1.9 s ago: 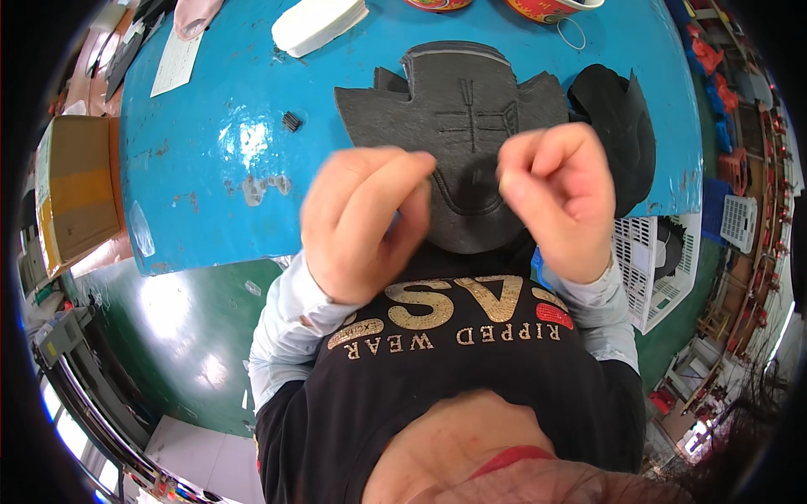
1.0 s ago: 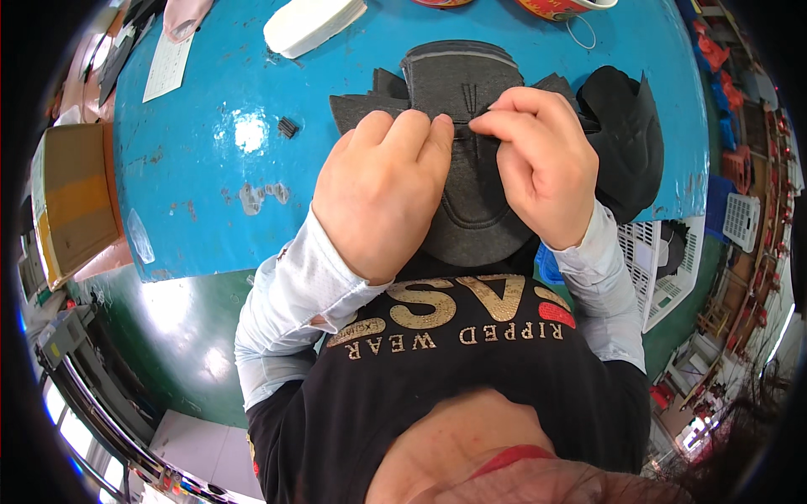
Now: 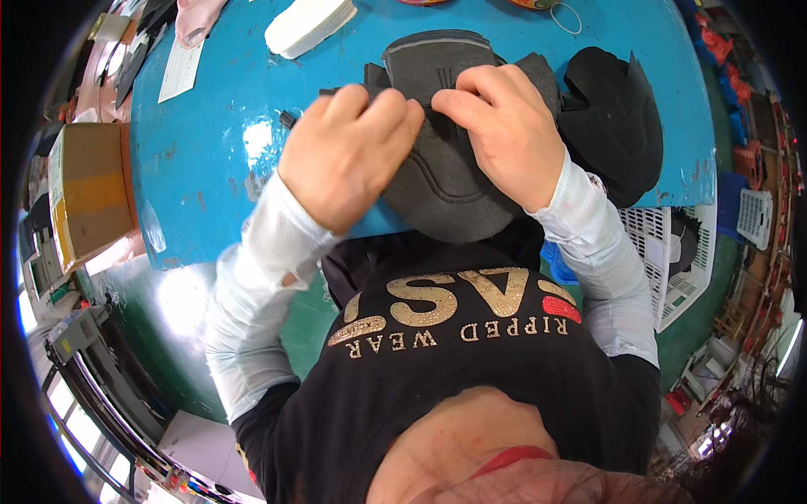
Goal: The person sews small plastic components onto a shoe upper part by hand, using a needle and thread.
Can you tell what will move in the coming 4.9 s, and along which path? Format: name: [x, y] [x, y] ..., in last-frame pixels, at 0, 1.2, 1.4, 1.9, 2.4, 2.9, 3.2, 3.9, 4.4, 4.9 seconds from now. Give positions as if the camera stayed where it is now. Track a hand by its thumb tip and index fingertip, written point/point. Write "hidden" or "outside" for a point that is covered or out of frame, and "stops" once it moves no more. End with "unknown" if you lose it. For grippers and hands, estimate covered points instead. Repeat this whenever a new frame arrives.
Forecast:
wide ribbed block of black plastic strips: hidden [374, 185] [434, 192] [319, 166] [334, 181] stops
small bundle of black plastic strips: [288, 120] [288, 120] [288, 120] [288, 120] [290, 117] [447, 186] hidden hidden hidden [471, 207]
left hand: [377, 145]/[412, 102] [351, 195]/[367, 159] [390, 191]/[421, 162] [363, 175]/[356, 148] [293, 118]/[296, 101] [425, 188]/[441, 154] [458, 199]/[471, 177] [441, 172]/[465, 143] [444, 165]/[469, 128] [465, 220]/[460, 199]
right hand: [464, 116]/[444, 102] [511, 163]/[510, 146] [468, 193]/[467, 171] [489, 177]/[493, 160] [495, 183]/[498, 165] [471, 179]/[482, 155] [482, 190]/[504, 171] [493, 132]/[493, 121] [513, 141]/[499, 127] [476, 217]/[487, 192]

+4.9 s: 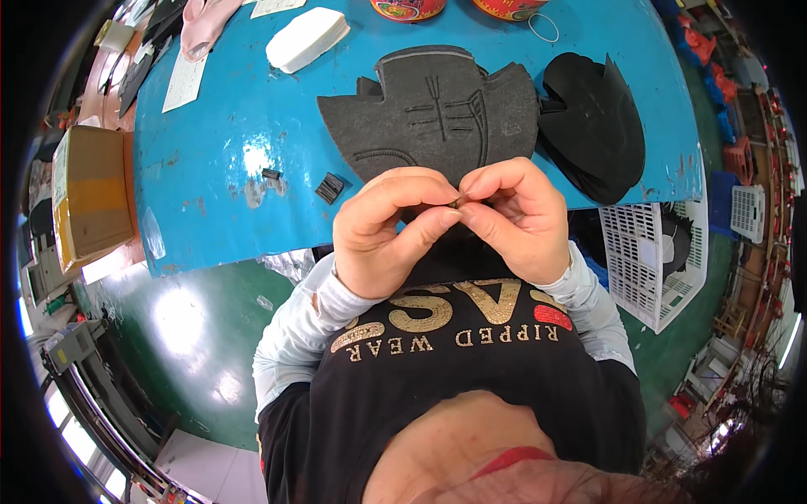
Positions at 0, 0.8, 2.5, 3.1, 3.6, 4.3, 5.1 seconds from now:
black fabric shoe upper: [438, 131] [438, 131] [467, 143] [594, 120] stops
small bundle of black plastic strips: [456, 202] hidden hidden [454, 193] [449, 183] hidden hidden
left hand: [453, 219]/[447, 197] [395, 175]/[409, 154] [389, 203]/[389, 183] [434, 194]/[442, 160] [438, 199]/[435, 174] [420, 180]/[437, 160] [431, 167]/[453, 128]
right hand: [464, 215]/[473, 190] [454, 145]/[455, 137] [570, 122]/[579, 117] [498, 172]/[504, 152] [457, 191]/[461, 173] [488, 126]/[500, 116] [493, 134]/[478, 120]

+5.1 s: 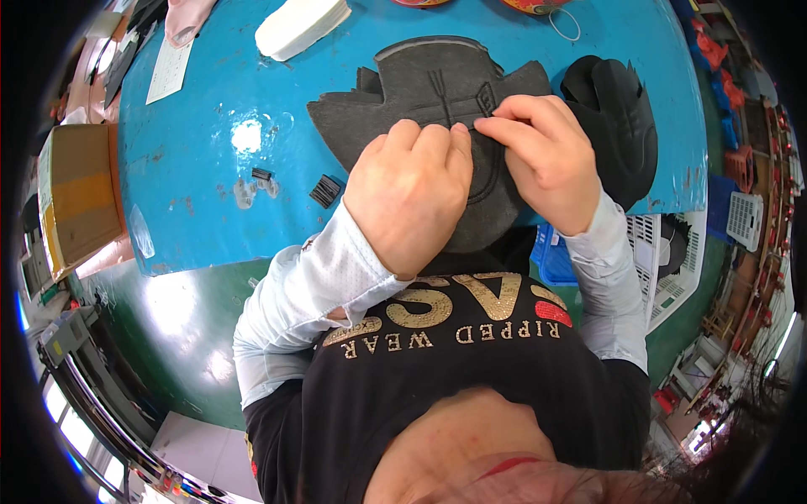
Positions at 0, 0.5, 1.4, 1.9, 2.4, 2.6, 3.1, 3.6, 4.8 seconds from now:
left hand: [435, 171]/[461, 130] [452, 230]/[455, 205] [458, 227]/[451, 209] [453, 228]/[445, 211] [415, 196]/[422, 184] [404, 185]/[417, 169] [415, 182]/[430, 142] [402, 181]/[425, 137] [275, 200]/[267, 170]
right hand: [504, 139]/[489, 124] [478, 217]/[486, 191] [471, 209]/[486, 185] [466, 215]/[480, 189] [487, 173]/[519, 154] [466, 146]/[477, 137] [471, 142]/[464, 132] [469, 151]/[448, 136] [482, 175]/[453, 164]

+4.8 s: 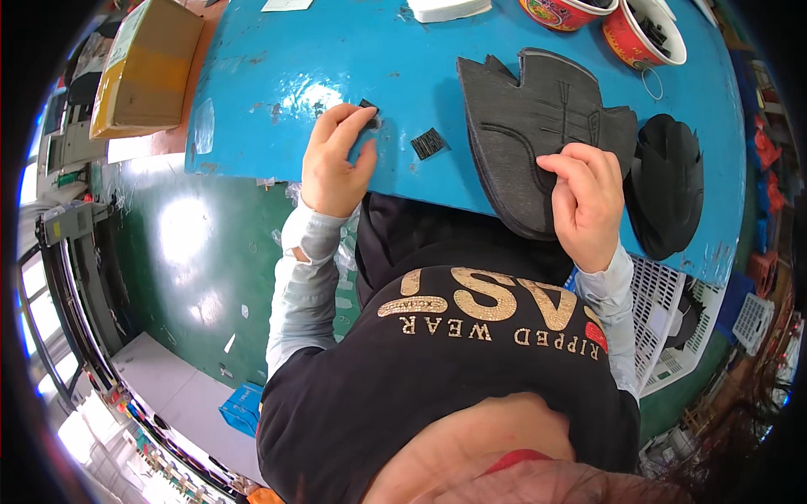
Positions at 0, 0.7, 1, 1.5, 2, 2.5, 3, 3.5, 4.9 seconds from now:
small bundle of black plastic strips: [368, 106] [368, 106] [366, 106] [541, 153] [561, 186] [534, 163] [511, 144] hidden hidden
left hand: [364, 140]/[370, 108] [415, 150]/[426, 110] [360, 107]/[367, 87] [515, 158]/[519, 134] [545, 195]/[548, 157] [526, 174]/[543, 155] [491, 157]/[514, 132] [518, 149]/[552, 128] [513, 184]/[532, 158]
right hand: [562, 182]/[546, 161] [560, 179]/[544, 161] [560, 178]/[544, 157] [555, 176]/[571, 160] [569, 199]/[598, 184] [585, 203]/[619, 187] [579, 141]/[595, 130] [574, 134]/[581, 122] [566, 200]/[590, 176]

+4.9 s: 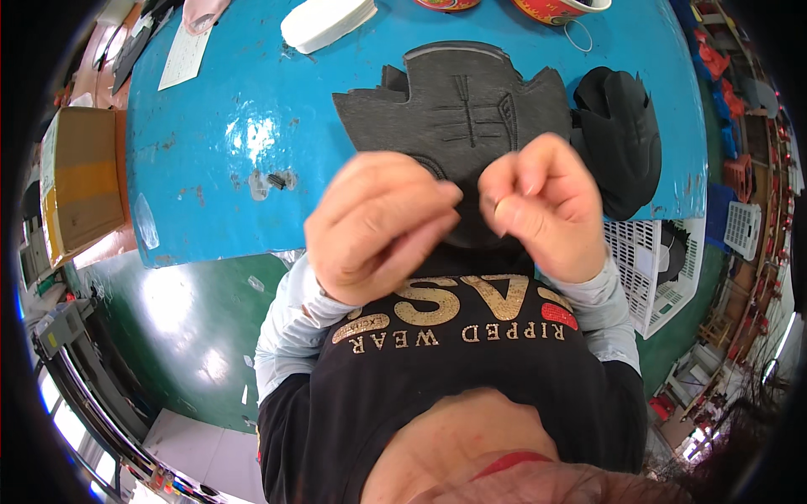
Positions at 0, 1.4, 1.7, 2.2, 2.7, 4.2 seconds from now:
left hand: [438, 210]/[446, 186] [417, 183]/[423, 152] [460, 218]/[459, 190] [420, 174]/[446, 149] [422, 184]/[440, 158] [450, 138]/[471, 112]
right hand: [499, 213]/[520, 180] [498, 162]/[497, 143] [474, 212]/[481, 196] [524, 165]/[550, 156] [504, 122]/[511, 113] [510, 119]/[504, 105]

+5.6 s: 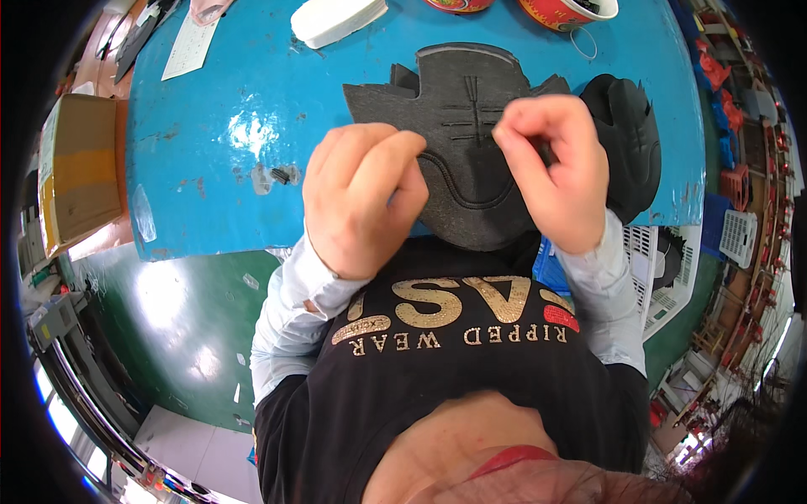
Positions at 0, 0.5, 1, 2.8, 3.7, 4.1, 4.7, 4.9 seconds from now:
small bundle of black plastic strips: hidden hidden hidden hidden hidden [290, 172] [299, 151] hidden
left hand: [395, 160]/[414, 138] [405, 161]/[442, 123] [416, 158]/[451, 116] [278, 160]/[276, 139] [315, 182]/[294, 162] [287, 180]/[275, 161] [279, 145]/[294, 117] [303, 177]/[298, 151]
right hand: [500, 138]/[517, 128] [474, 118]/[482, 108] [494, 133]/[480, 114] [513, 151]/[510, 139] [514, 149]/[510, 139] [515, 149]/[512, 136] [517, 149]/[514, 138] [525, 153]/[528, 143]

